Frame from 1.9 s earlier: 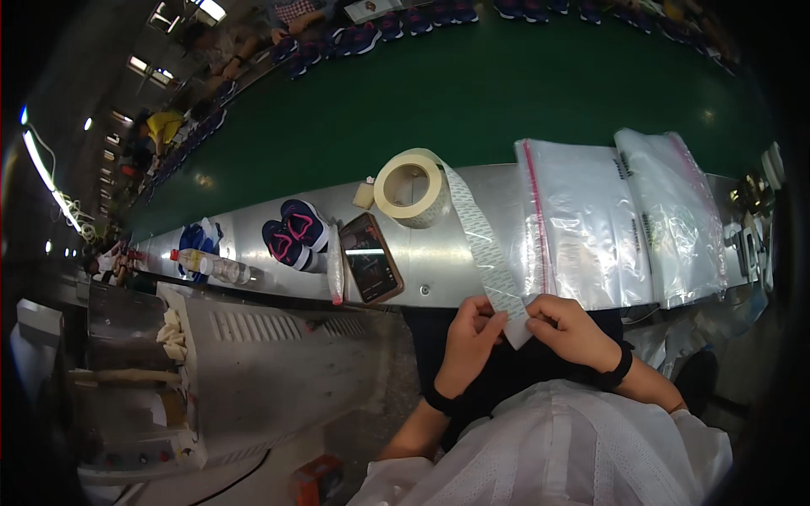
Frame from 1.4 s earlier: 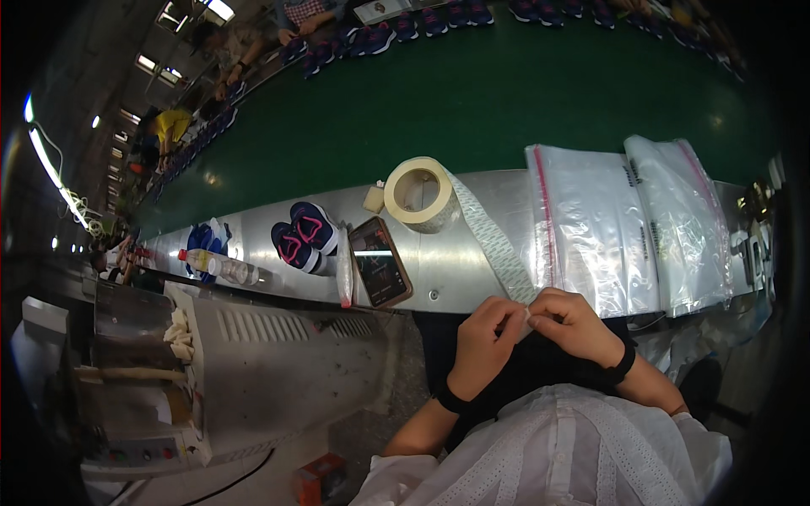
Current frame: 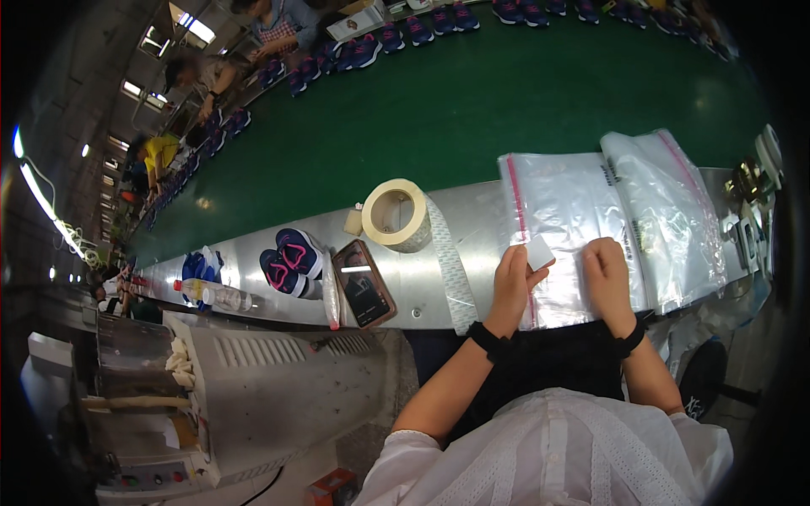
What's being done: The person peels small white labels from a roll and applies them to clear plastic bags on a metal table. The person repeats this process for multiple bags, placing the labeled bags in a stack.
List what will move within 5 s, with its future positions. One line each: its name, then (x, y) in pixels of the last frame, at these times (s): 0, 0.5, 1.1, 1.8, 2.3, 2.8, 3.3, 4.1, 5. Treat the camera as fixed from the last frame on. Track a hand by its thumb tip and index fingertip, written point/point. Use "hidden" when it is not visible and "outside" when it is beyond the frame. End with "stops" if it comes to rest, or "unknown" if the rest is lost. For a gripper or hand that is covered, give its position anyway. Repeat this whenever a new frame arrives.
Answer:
small white label: (539, 253) (571, 236) hidden hidden hidden hidden hidden hidden hidden
small white label: hidden hidden hidden hidden hidden hidden hidden (502, 344) (471, 300)
clear plastic bag with red strip: (567, 234) (569, 226) (570, 236) (671, 212) (666, 218) stops
left hand: (522, 246)/(537, 251) (564, 223)/(577, 232) (500, 265)/(533, 276) (479, 343)/(483, 337) (501, 335)/(511, 324) (422, 258)/(428, 249) (511, 347)/(511, 337) (508, 342)/(509, 335) (474, 312)/(476, 305)
right hand: (587, 256)/(591, 257) (627, 239)/(619, 245) (568, 306)/(568, 292) (721, 272)/(719, 275) (523, 331)/(520, 326) (553, 365)/(556, 365) (517, 350)/(512, 346) (515, 344)/(520, 340) (516, 360)/(523, 357)

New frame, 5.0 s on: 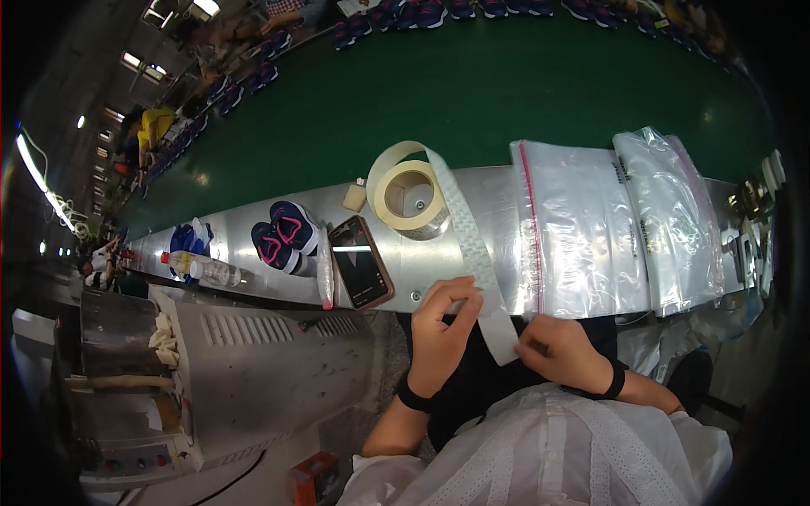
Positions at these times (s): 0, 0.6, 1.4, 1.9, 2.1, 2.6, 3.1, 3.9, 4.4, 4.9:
small white label: (477, 286) (544, 227) (564, 224) (575, 243) (570, 270) hidden hidden hidden hidden hidden
clear plastic bag with red strip: (580, 230) (580, 227) (577, 223) (581, 223) (579, 227) (676, 217) stops
left hand: (480, 299)/(482, 291) (523, 222)/(545, 224) (553, 211)/(577, 223) (566, 216)/(586, 239) (535, 240)/(554, 249) (519, 279)/(528, 267) (450, 335)/(446, 331) (488, 326)/(500, 335) (497, 338)/(495, 323) (497, 331)/(497, 323)
right hand: (519, 351)/(525, 348) (555, 277)/(572, 258) (605, 249)/(601, 254) (588, 306)/(596, 263) (580, 290)/(579, 279) (721, 273)/(718, 281) (677, 270)/(681, 245) (493, 325)/(488, 328) (510, 347)/(512, 344) (511, 341)/(511, 335)

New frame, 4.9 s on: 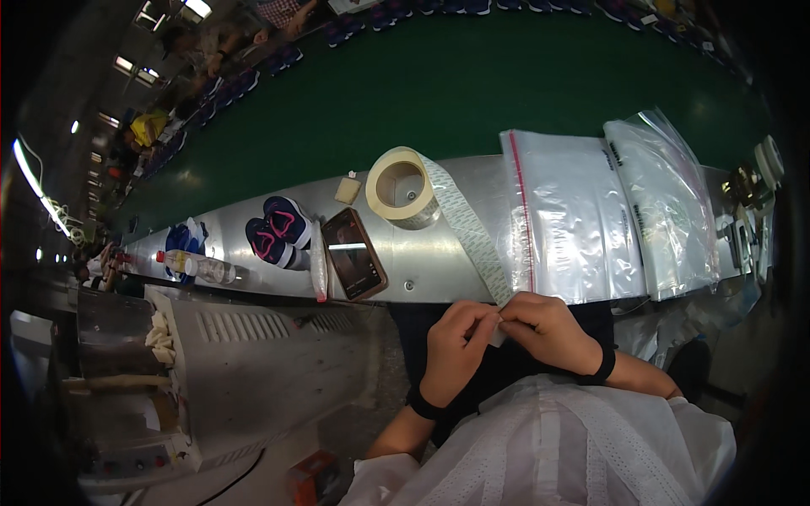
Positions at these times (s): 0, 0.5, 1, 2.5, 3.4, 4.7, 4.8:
small white label: (497, 329) (553, 297) (556, 199) hidden hidden hidden hidden
clear plastic bag with red strip: (572, 218) (574, 212) (573, 214) (663, 205) (668, 210) stops
left hand: (492, 318)/(492, 310) (536, 288)/(544, 282) (546, 198)/(561, 208) (543, 309)/(540, 254) (482, 315)/(487, 309) (525, 193)/(547, 197) (521, 197)/(543, 201)
right hand: (507, 328)/(506, 322) (552, 256)/(567, 238) (585, 240)/(584, 243) (714, 255)/(714, 263) (547, 303)/(546, 293) (539, 264)/(562, 241) (539, 265)/(561, 242)

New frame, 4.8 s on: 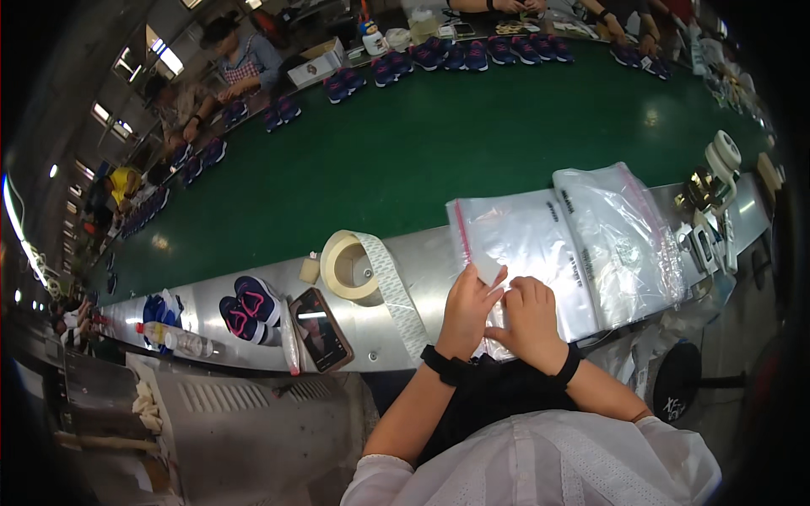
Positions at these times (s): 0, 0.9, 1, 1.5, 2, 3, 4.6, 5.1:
small white label: (487, 268) (537, 286) (533, 291) hidden hidden hidden hidden hidden
small white label: hidden hidden hidden hidden hidden hidden (461, 382) (494, 275)
clear plastic bag with red strip: (519, 267) (521, 264) (519, 266) (523, 272) (522, 269) (619, 243) stops
left hand: (468, 265)/(491, 264) (532, 266)/(539, 274) (532, 262)/(544, 276) (467, 318)/(475, 316) (499, 358)/(501, 342) (436, 377)/(432, 379) (451, 375)/(454, 376) (475, 275)/(496, 271)
right hand: (494, 322)/(512, 299) (552, 282)/(549, 282) (542, 299)/(541, 291) (508, 346)/(512, 343) (527, 306)/(527, 316) (582, 313)/(584, 315) (478, 389)/(480, 385) (511, 320)/(528, 301)

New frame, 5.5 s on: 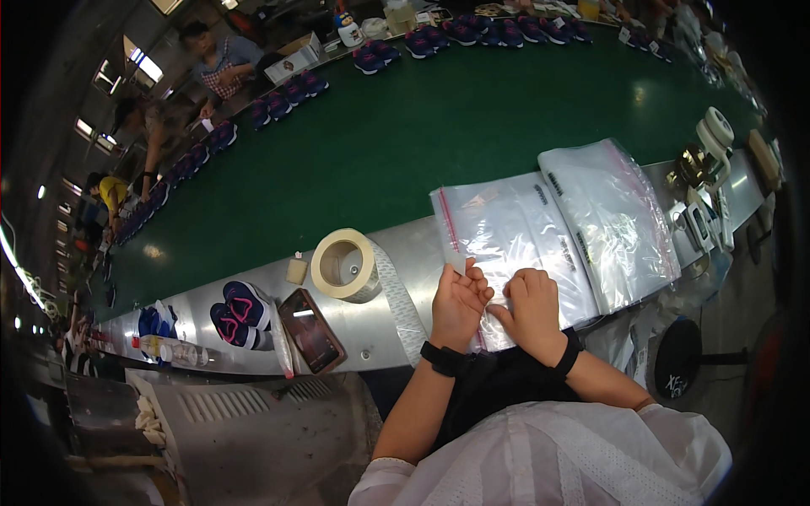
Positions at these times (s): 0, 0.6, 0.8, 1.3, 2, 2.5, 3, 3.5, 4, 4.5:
small white label: (456, 263) (526, 276) (507, 289) hidden hidden hidden hidden hidden hidden hidden
small white label: hidden hidden hidden hidden hidden hidden (448, 355) (485, 264) (522, 268) (505, 299)
clear plastic bag with red strip: (511, 254) (512, 253) (516, 253) (550, 241) (610, 222) stops
left hand: (448, 265)/(472, 264) (517, 260)/(529, 260) (493, 271)/(514, 279) (473, 312)/(467, 294) (434, 370)/(438, 373) (438, 363)/(423, 349) (428, 348)/(431, 343) (465, 265)/(485, 262) (517, 259)/(526, 255) (482, 281)/(500, 286)
right hand: (499, 302)/(512, 290) (534, 289)/(537, 282) (521, 339)/(522, 300) (615, 232)/(607, 237) (559, 303)/(558, 293) (470, 366)/(469, 363) (470, 361)/(469, 357) (504, 294)/(516, 283) (546, 273)/(548, 274) (525, 328)/(524, 306)

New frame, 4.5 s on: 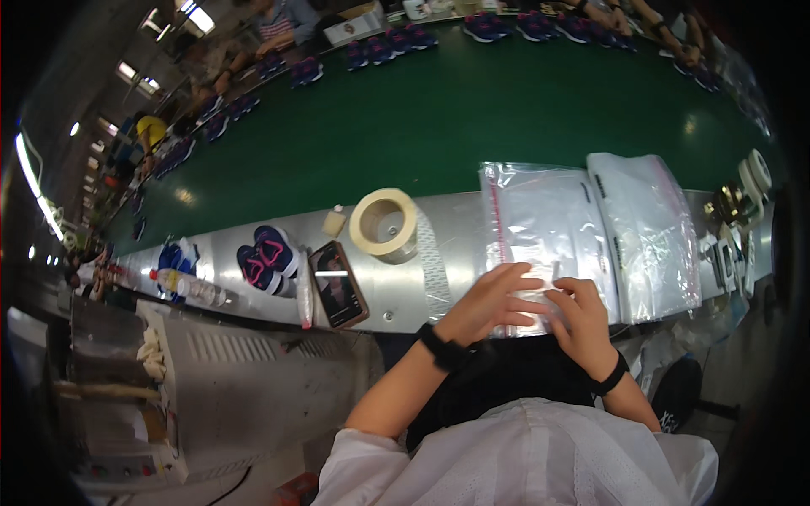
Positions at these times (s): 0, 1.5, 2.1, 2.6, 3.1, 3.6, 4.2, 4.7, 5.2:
small white label: hidden hidden (482, 347) (480, 313) (516, 258) (525, 271) (537, 275) hidden hidden
clear plastic bag with red strip: (547, 247) (643, 231) (643, 231) (643, 231) (643, 231) (643, 231) (643, 231) (643, 231) hidden
clear plastic bag with red strip: hidden (543, 249) (543, 249) (543, 249) (547, 242) (536, 248) (543, 245) (538, 248) (644, 236)
left hand: (516, 263)/(531, 273) (430, 296)/(447, 294) (484, 355)/(479, 345) (474, 311)/(475, 311) (498, 253)/(516, 253) (515, 259)/(523, 262) (535, 245)/(549, 270) (505, 309)/(506, 290) (492, 346)/(490, 350)
right hand: (548, 320)/(551, 296) (503, 331)/(504, 335) (489, 353)/(492, 349) (517, 363)/(518, 362) (535, 279)/(548, 268) (577, 255)/(575, 258) (548, 318)/(551, 284) (586, 262)/(580, 270) (690, 312)/(683, 318)

